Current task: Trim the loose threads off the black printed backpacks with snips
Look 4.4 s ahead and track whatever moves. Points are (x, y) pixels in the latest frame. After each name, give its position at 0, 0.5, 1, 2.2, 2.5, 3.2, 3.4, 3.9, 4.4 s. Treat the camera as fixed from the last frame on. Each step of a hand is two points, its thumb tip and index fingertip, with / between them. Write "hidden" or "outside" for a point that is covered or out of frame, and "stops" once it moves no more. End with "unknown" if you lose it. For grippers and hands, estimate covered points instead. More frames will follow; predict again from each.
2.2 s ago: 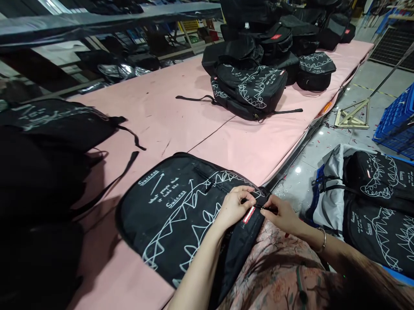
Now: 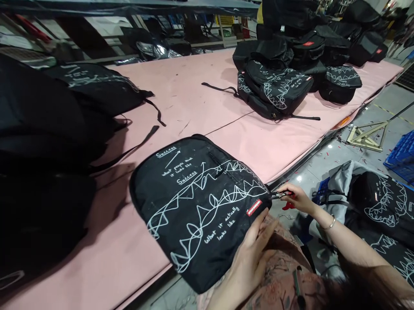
thread snips with red ribbon: (280, 195) (274, 192) (274, 193) (257, 204) (255, 206) (271, 188) (270, 187) (269, 186) (266, 187)
left hand: (268, 248)/(276, 239) (246, 244)/(247, 246) (239, 244)/(240, 246) (237, 244)/(239, 247) (237, 246)/(239, 248) (239, 240)/(241, 219) (240, 240)/(241, 220) stops
right hand: (282, 197)/(278, 192) (272, 198)/(268, 195) (272, 197)/(270, 195) (262, 203)/(260, 203) (259, 204)/(255, 207) (271, 193)/(271, 191) (268, 195)/(268, 193) (267, 194)/(268, 191) (264, 197)/(263, 195)

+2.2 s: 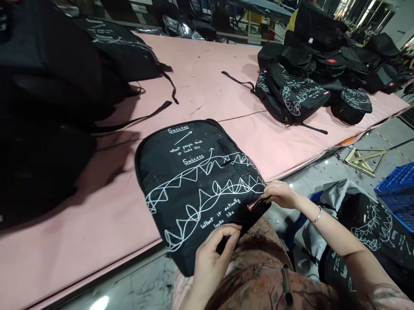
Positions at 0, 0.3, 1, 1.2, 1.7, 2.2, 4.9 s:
thread snips with red ribbon: (260, 201) (258, 202) (275, 188) (275, 187) (274, 185) (271, 186) hidden
left hand: (238, 234)/(239, 237) (237, 236)/(238, 238) (236, 232)/(242, 211) (237, 232)/(242, 212) stops
right hand: (266, 200)/(262, 200) (262, 200)/(258, 203) (274, 193)/(274, 191) (271, 194)/(271, 192) (271, 192)/(271, 190) (267, 195)/(266, 193) unknown

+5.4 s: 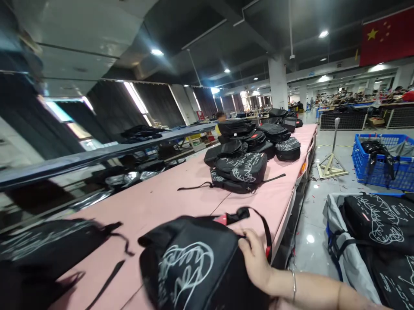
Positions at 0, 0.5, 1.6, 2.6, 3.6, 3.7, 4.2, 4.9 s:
black printed backpack: (204, 267) (213, 299) outside outside outside outside outside outside
right hand: (242, 245)/(235, 236) outside outside outside outside outside outside outside

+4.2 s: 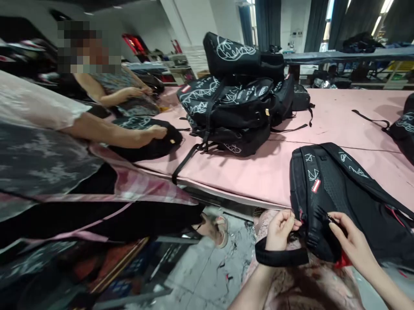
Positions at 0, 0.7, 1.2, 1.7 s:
black printed backpack: (346, 202) (334, 202) (332, 205) (336, 201)
thread snips with red ribbon: (332, 220) (316, 216) (301, 215) (305, 213)
left hand: (296, 216)/(296, 223) (318, 249)/(305, 221) (292, 230)/(292, 217) (288, 217)/(291, 211)
right hand: (330, 225)/(326, 216) (302, 220)/(303, 214) (292, 213)/(302, 219) (313, 216)/(307, 212)

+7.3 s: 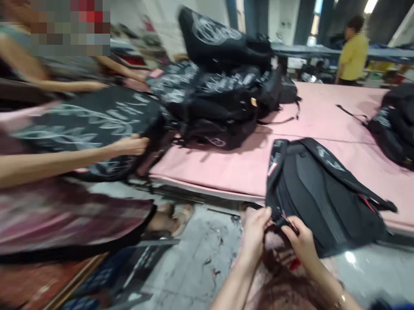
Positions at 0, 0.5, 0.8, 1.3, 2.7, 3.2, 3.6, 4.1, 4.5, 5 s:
black printed backpack: hidden (323, 192) (324, 191) (323, 191) (310, 196) (287, 192) (288, 192) (321, 192) (322, 190) (321, 189)
thread snips with red ribbon: (290, 226) (294, 217) (292, 216) (293, 215) (295, 225) (296, 222) (297, 219) (298, 216) (297, 218) (298, 213)
right hand: (285, 229)/(284, 230) (298, 220)/(293, 216) (293, 217)/(290, 215) (294, 216)/(292, 215) (289, 226)/(288, 222) unknown

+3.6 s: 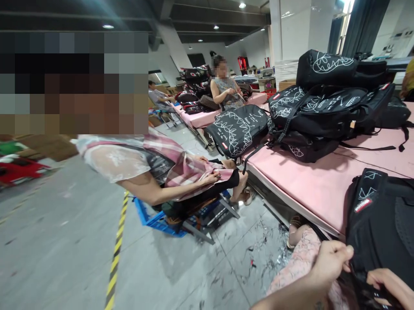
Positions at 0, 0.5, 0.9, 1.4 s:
black printed backpack: (385, 232) outside outside outside
left hand: (358, 248)/(354, 265) (359, 243)/(352, 250) (360, 258)/(366, 253) (367, 265)/(370, 260)

